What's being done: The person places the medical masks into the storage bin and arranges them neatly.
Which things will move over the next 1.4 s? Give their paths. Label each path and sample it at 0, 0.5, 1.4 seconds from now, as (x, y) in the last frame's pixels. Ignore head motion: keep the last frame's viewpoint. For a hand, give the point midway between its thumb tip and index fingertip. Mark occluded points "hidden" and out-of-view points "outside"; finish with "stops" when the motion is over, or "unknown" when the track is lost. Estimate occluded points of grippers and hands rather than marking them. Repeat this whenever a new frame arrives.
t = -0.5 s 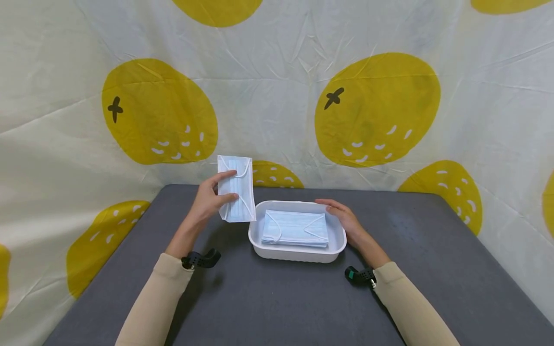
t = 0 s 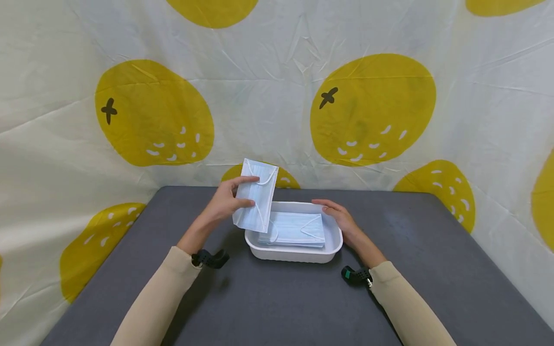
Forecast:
light blue medical mask: (255, 196) (276, 206) (292, 219)
left hand: (261, 192) (283, 203) (299, 217)

